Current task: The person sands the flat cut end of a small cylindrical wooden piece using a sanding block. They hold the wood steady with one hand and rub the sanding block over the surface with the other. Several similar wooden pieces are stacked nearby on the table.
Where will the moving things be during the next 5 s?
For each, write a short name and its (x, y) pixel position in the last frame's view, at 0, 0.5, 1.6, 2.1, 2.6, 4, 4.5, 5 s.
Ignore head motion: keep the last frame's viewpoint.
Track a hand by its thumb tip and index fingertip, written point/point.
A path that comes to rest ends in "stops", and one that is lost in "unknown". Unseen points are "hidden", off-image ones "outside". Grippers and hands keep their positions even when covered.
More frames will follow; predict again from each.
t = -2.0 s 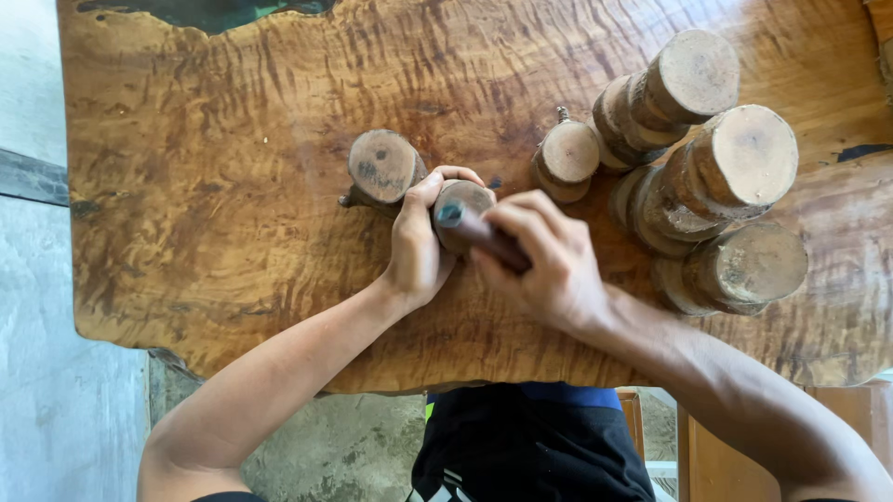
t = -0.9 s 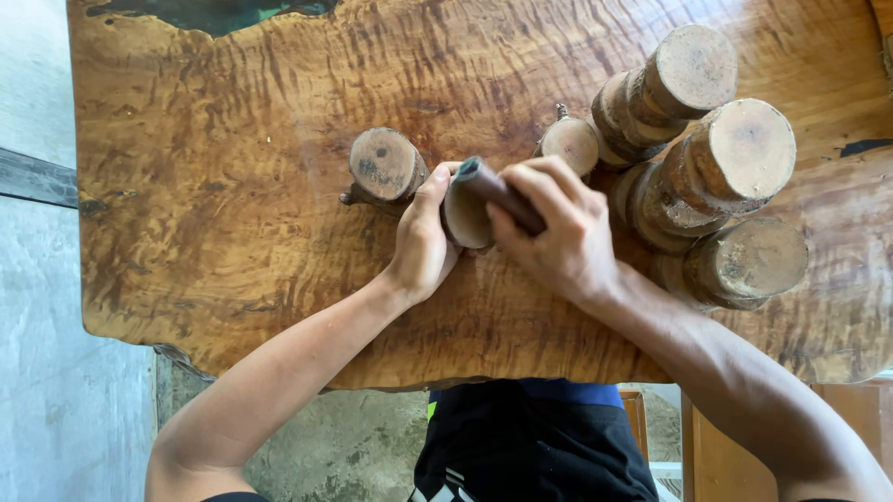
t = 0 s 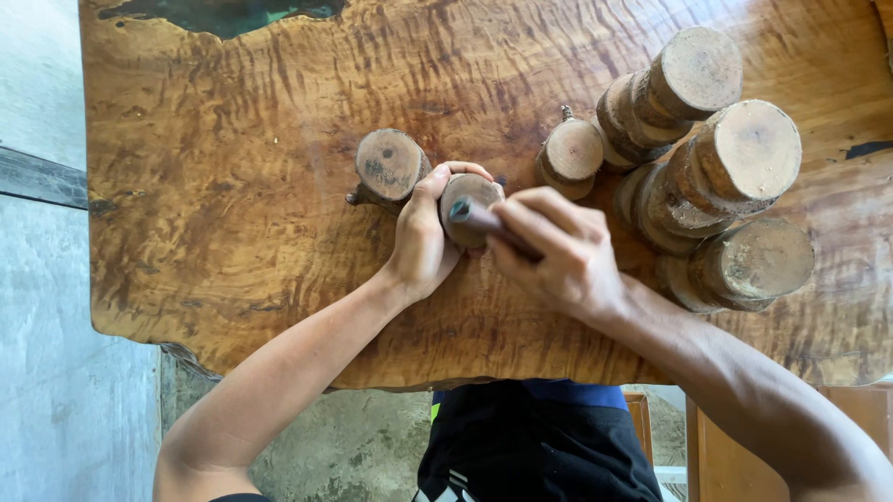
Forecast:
rolled brown sandpaper block: (495, 229) (505, 220) (498, 210) (487, 249) (505, 222) (520, 211) (494, 260) (502, 242)
right hand: (496, 226)/(495, 206) (503, 221)/(499, 204) (497, 214)/(493, 196) (493, 237)/(488, 221) (490, 227)/(499, 207) (503, 218)/(509, 210) (488, 254)/(491, 248) (487, 251)/(499, 235)

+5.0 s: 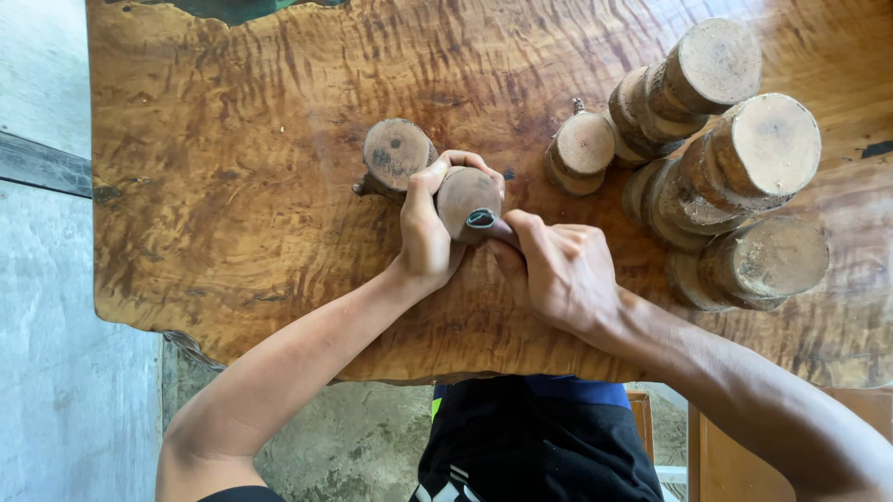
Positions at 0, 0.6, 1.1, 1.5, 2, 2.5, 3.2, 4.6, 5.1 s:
small round wooden log piece: (469, 204) (466, 208) (465, 208) (464, 210) (466, 206) (478, 214) (485, 214) (478, 210) (474, 208)
rolled brown sandpaper block: (509, 236) (510, 247) (522, 217) (513, 240) (505, 239) (514, 217) (505, 237) (526, 203) (507, 238)
left hand: (440, 165)/(483, 169) (436, 167)/(478, 174) (433, 166)/(477, 173) (433, 165)/(477, 172) (437, 167)/(480, 171) (451, 171)/(487, 175) (460, 176)/(496, 179) (451, 168)/(491, 175) (448, 169)/(487, 175)
right hand: (494, 245)/(507, 228) (499, 247)/(505, 236) (507, 232)/(510, 226) (496, 246)/(500, 238) (491, 242)/(495, 236) (494, 225)/(500, 209) (495, 235)/(500, 223) (507, 220)/(518, 211) (499, 235)/(510, 231)

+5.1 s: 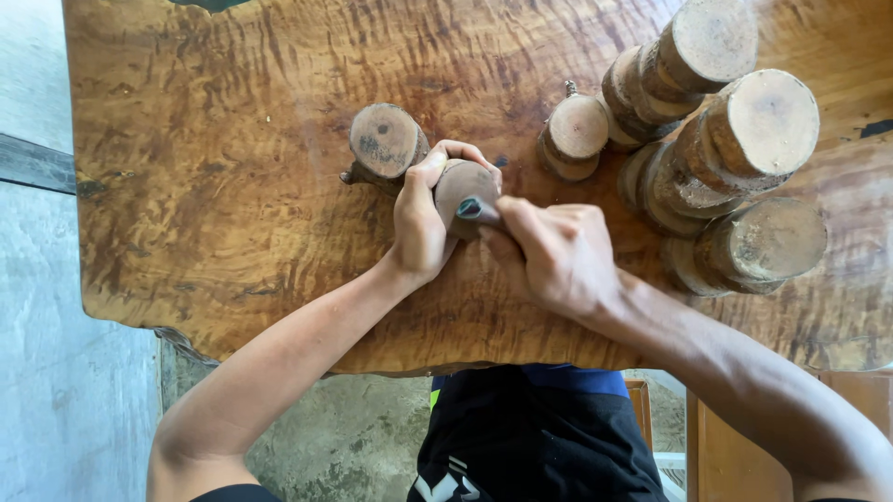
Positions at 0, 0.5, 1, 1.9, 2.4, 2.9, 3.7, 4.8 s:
rolled brown sandpaper block: (500, 226) (526, 195) (511, 210) (508, 191) (508, 179) (503, 204) (508, 200) (516, 205)
right hand: (491, 223)/(503, 219) (510, 194)/(526, 185) (495, 220)/(506, 211) (490, 204)/(502, 191) (495, 190)/(509, 181) (488, 212)/(500, 205) (491, 212)/(506, 201) (501, 216)/(512, 204)

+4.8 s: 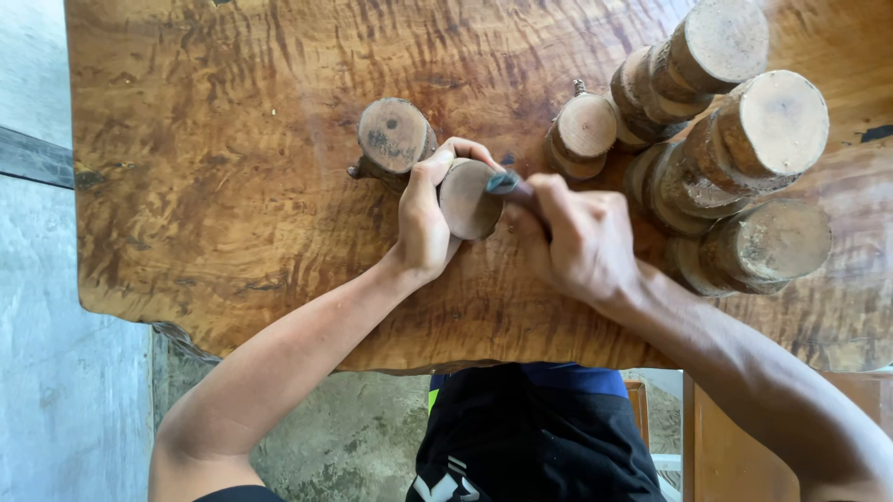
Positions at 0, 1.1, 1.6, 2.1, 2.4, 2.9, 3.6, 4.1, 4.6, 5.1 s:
small round wooden log piece: (470, 199) (467, 193) (469, 194) (465, 194) (467, 195) (488, 185) (488, 176) (494, 173) (504, 186) (503, 190)
rolled brown sandpaper block: (527, 201) (500, 233) (526, 191) (500, 242) (502, 240) (568, 148) (569, 146) (531, 177) (550, 156) (534, 168)
left hand: (443, 154)/(486, 164) (437, 150)/(481, 158) (439, 151)/(482, 158) (435, 151)/(481, 161) (437, 150)/(481, 159) (454, 137)/(509, 150) (465, 143)/(499, 133) (507, 207)/(502, 129) (534, 242)/(519, 147) (531, 239)/(517, 145)
right hand: (512, 212)/(523, 200) (487, 241)/(503, 228) (511, 210)/(526, 201) (494, 239)/(504, 225) (493, 239)/(504, 225) (556, 152)/(570, 136) (556, 148)/(570, 127) (526, 192)/(523, 144) (536, 166)/(546, 130) (527, 176)/(536, 138)

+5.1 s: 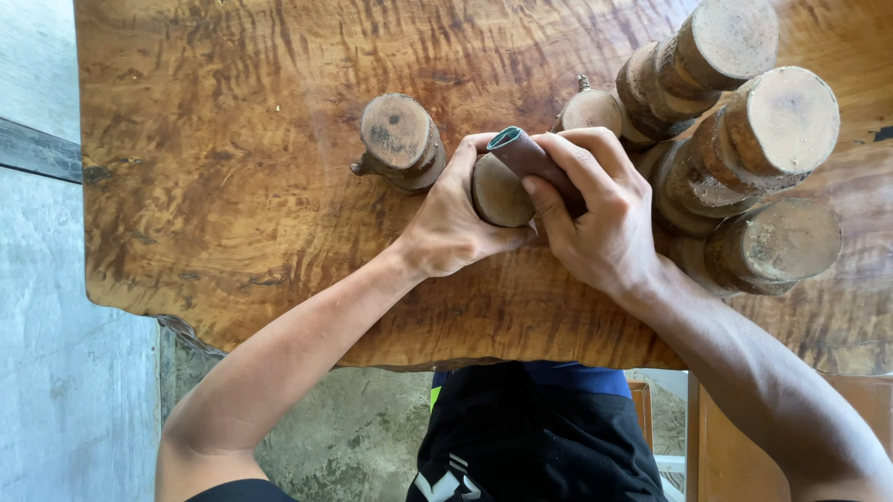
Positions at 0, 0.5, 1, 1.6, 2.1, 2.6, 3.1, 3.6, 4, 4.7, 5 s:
rolled brown sandpaper block: (534, 166) (545, 179) (524, 208) (523, 192) (522, 205) (515, 221) (521, 184) (524, 160) (528, 166) (515, 201) (537, 186)
left hand: (532, 238)/(518, 143) (526, 243)/(528, 160) (514, 241)/(523, 164) (510, 243)/(523, 169) (509, 245)/(524, 165) (534, 239)/(514, 159) (515, 232)/(510, 158) (508, 230)/(509, 160) (510, 230)/(509, 157) stops
right hand: (527, 175)/(536, 136) (533, 187)/(536, 162) (516, 200)/(517, 184) (513, 189)/(511, 172) (512, 209)/(508, 186) (530, 243)/(495, 202) (527, 207)/(499, 175) (523, 183)/(512, 146) (532, 187)/(522, 147) (525, 206)/(516, 168) (531, 193)/(529, 162)

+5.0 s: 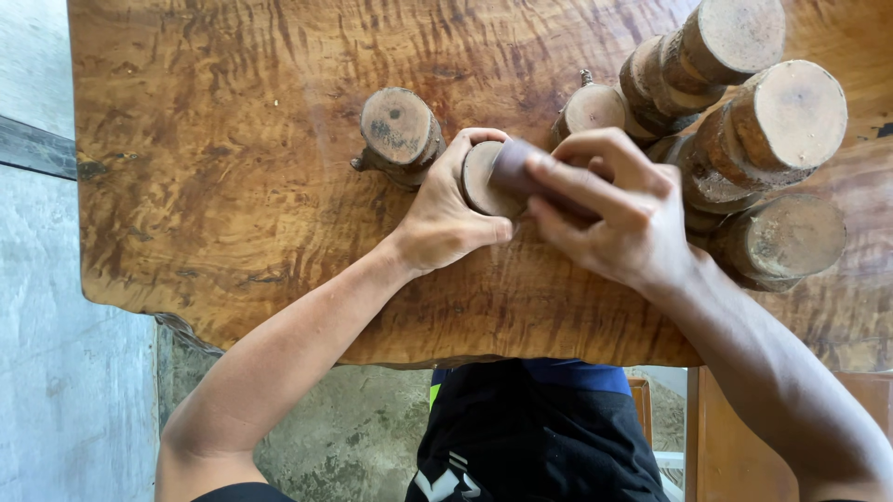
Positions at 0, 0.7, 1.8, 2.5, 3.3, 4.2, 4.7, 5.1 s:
rolled brown sandpaper block: (541, 181) (542, 180) (540, 189) (536, 188) (521, 198) (519, 182) (539, 165) (542, 186)
right hand: (535, 188)/(533, 157) (522, 199)/(529, 160) (537, 191)/(548, 176) (539, 193)/(556, 169) (528, 196)/(549, 173) (506, 186)/(535, 160) (528, 177)/(556, 154) (531, 183)/(560, 162)

